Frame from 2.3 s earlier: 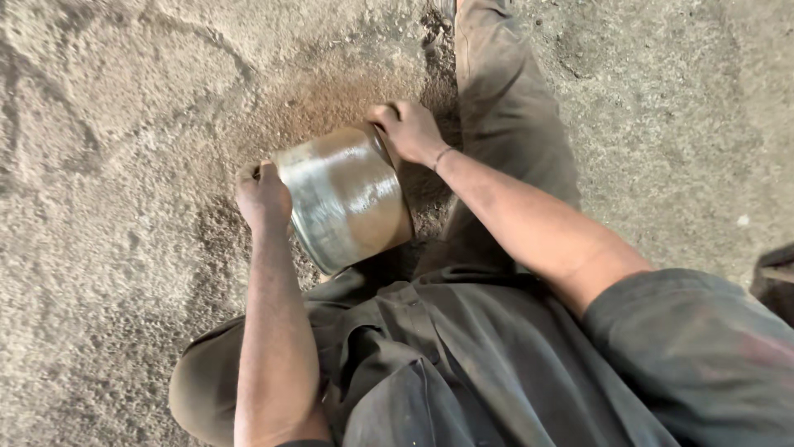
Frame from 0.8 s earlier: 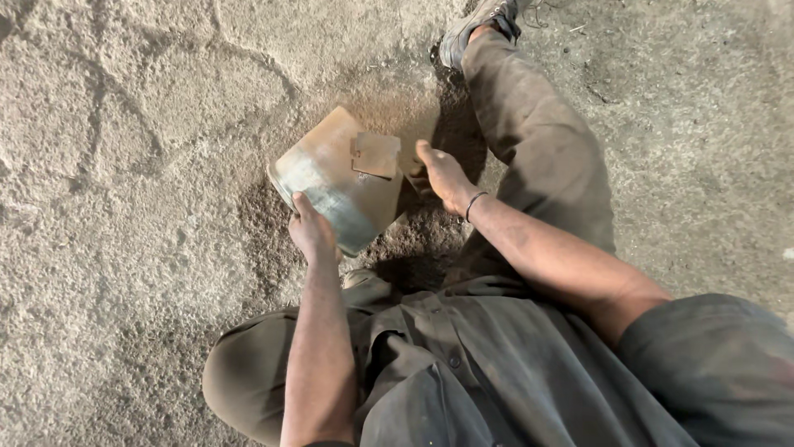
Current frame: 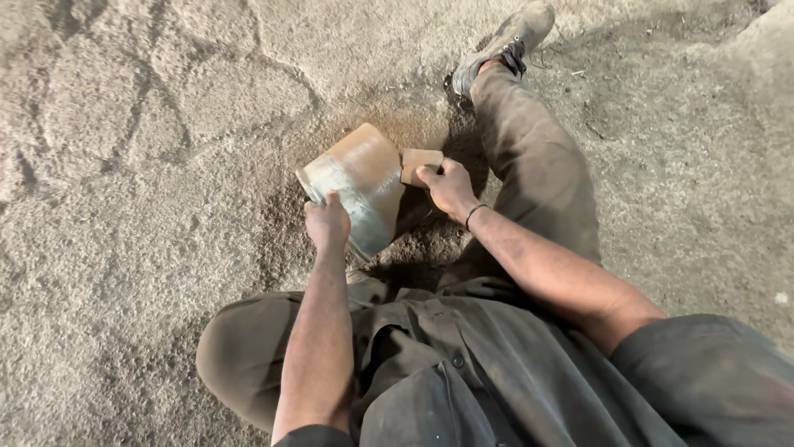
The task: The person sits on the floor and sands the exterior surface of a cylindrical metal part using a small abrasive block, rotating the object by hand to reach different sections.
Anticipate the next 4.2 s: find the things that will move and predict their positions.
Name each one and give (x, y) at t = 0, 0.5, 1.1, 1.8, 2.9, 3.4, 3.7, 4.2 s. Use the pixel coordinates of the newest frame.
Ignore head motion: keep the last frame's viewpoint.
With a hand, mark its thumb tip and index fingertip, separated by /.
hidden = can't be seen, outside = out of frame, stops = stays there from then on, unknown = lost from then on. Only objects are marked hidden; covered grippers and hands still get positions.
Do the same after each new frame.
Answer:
rusty cylindrical metal pot: (354, 189) (351, 146) (363, 148) (373, 177) (398, 176) (381, 165) (385, 168) (371, 165)
small brown sandpaper piece: (421, 166) (465, 41) (441, 25) (417, 9) (430, 87) (424, 135) (430, 139) (431, 141)
left hand: (331, 193)/(322, 204) (354, 170)/(337, 138) (351, 160)/(336, 156) (371, 209)/(352, 171) (368, 153)/(347, 141) (353, 167)/(360, 179) (346, 144)/(348, 162) (395, 158)/(381, 145)
right hand: (420, 169)/(423, 166) (469, 51)/(461, 59) outside (419, 41)/(427, 36) (433, 81)/(427, 81) (414, 129)/(425, 129) (421, 132)/(431, 137) (438, 116)/(434, 122)

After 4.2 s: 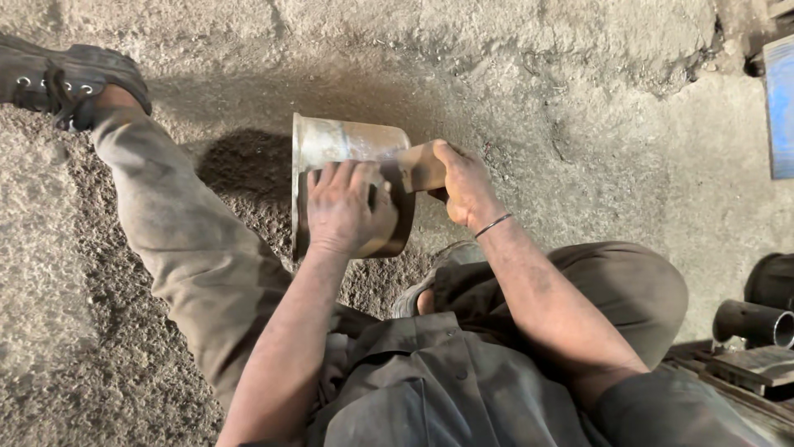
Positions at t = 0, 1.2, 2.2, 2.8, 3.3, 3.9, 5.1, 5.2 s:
rusty cylindrical metal pot: (352, 184) (357, 188) (357, 188) (355, 194) (352, 197) stops
small brown sandpaper piece: (421, 168) (393, 191) (403, 158) (390, 164) (387, 184) (389, 177) (376, 176) (378, 209)
left hand: (385, 186)/(369, 163) (372, 206)/(376, 185) (399, 174)/(378, 176) (383, 179)/(385, 170) (321, 148)/(294, 148) (312, 139)/(304, 151) (310, 138)/(306, 148) (309, 136)/(306, 145)
right hand: (437, 145)/(428, 146) (408, 174)/(396, 164) (415, 156)/(411, 150) (399, 163)/(396, 161) (395, 193)/(389, 176) (403, 192)/(385, 184) (383, 200)/(372, 189) (382, 214)/(370, 197)

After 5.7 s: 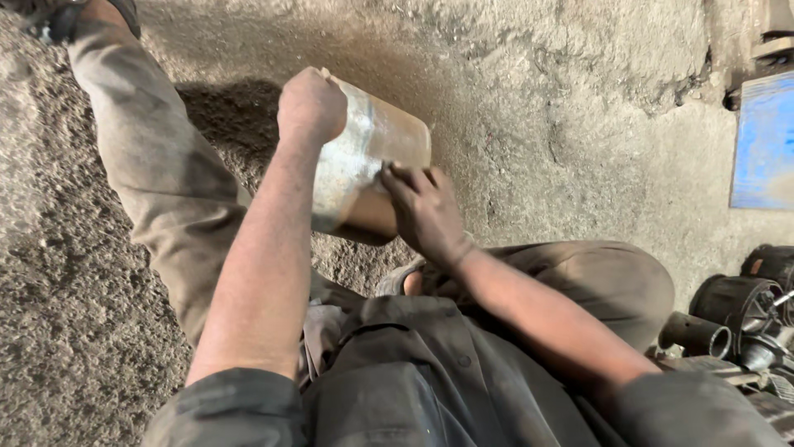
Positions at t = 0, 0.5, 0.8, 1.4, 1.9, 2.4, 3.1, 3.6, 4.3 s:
small brown sandpaper piece: (391, 174) (377, 138) (378, 153) (365, 113) (370, 118) (381, 158) (380, 111) (399, 127) (411, 163)
left hand: (330, 81)/(325, 93) (325, 95)/(321, 103) (322, 88)/(317, 99) (317, 93)/(316, 103) (321, 90)/(317, 95) (320, 84)/(317, 92) (321, 86)/(314, 96) (322, 85)/(314, 95) (316, 87)/(302, 98)
right hand: (398, 179)/(384, 156) (388, 152)/(374, 141) (379, 153)/(371, 138) (383, 124)/(377, 118) (387, 140)/(374, 127) (388, 167)/(377, 146) (400, 135)/(386, 125) (415, 157)/(400, 131) (385, 234)/(420, 165)

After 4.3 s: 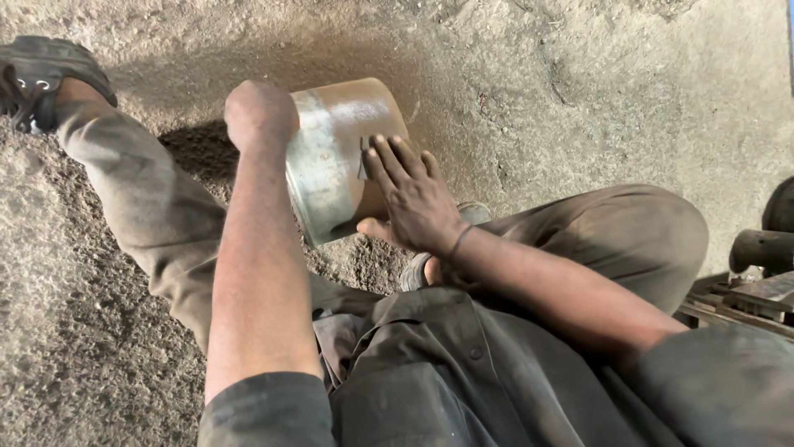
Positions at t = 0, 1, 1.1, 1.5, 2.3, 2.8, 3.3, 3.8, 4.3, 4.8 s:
rusty cylindrical metal pot: (345, 159) (346, 163) (348, 161) (346, 164) (344, 170) (347, 168) (347, 172) (348, 175) stops
small brown sandpaper piece: (370, 156) (371, 138) (357, 108) (369, 140) (375, 166) (380, 184) (381, 196) (382, 198) (377, 185) (368, 170)
left hand: (275, 104)/(266, 118) (280, 103)/(275, 111) (281, 104)/(277, 109) (281, 107)/(276, 119) (284, 109)/(282, 116) (286, 105)/(284, 111) (287, 101)/(281, 112) (287, 100)/(284, 110) (288, 107)/(286, 118) (291, 112)/(287, 119)
right hand: (362, 232)/(380, 155) (353, 222)/(367, 133) (336, 175)/(357, 96) (356, 215)/(357, 126) (368, 247)/(373, 159) (373, 267)/(374, 180) (375, 279)/(376, 194) (384, 285)/(379, 201) (371, 275)/(370, 191) (360, 253)/(360, 171)

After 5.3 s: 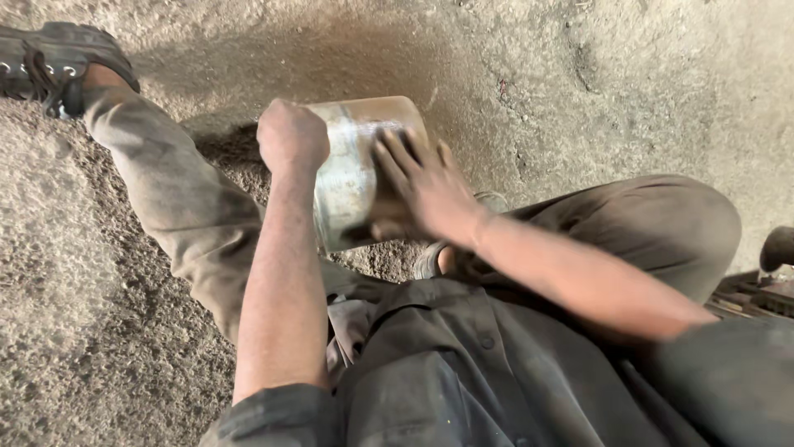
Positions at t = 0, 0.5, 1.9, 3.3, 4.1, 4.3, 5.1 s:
small brown sandpaper piece: (387, 139) (375, 129) (382, 143) (386, 144) (398, 186) (362, 144) (401, 179)
left hand: (302, 115)/(299, 126) (301, 116)/(297, 129) (312, 127)/(315, 148) (316, 126)/(315, 146) stops
right hand: (372, 237)/(381, 141) (360, 212)/(370, 123) (373, 226)/(375, 141) (376, 236)/(375, 141) (417, 263)/(385, 185) (365, 241)/(362, 151) (416, 265)/(391, 180)

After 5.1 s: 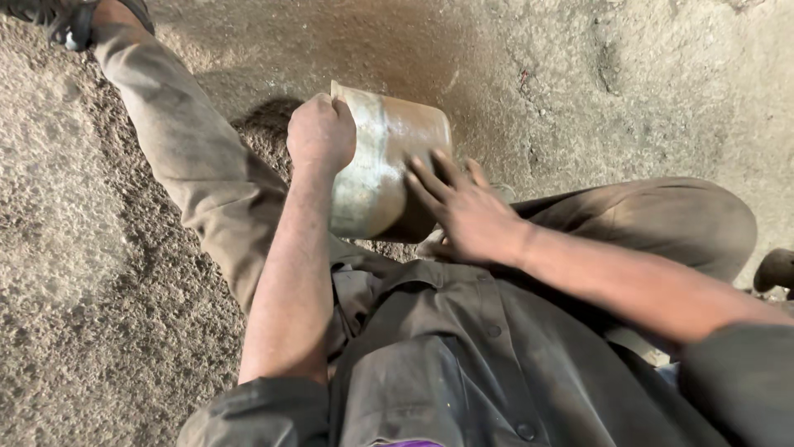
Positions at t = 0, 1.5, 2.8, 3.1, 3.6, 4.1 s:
small brown sandpaper piece: (419, 168) (439, 133) (437, 163) (436, 119) (442, 136) (441, 143)
right hand: (424, 255)/(409, 168) (409, 214)/(437, 132) (417, 243)/(439, 156) (405, 178)/(436, 109) (416, 223)/(441, 135) (421, 237)/(435, 145)

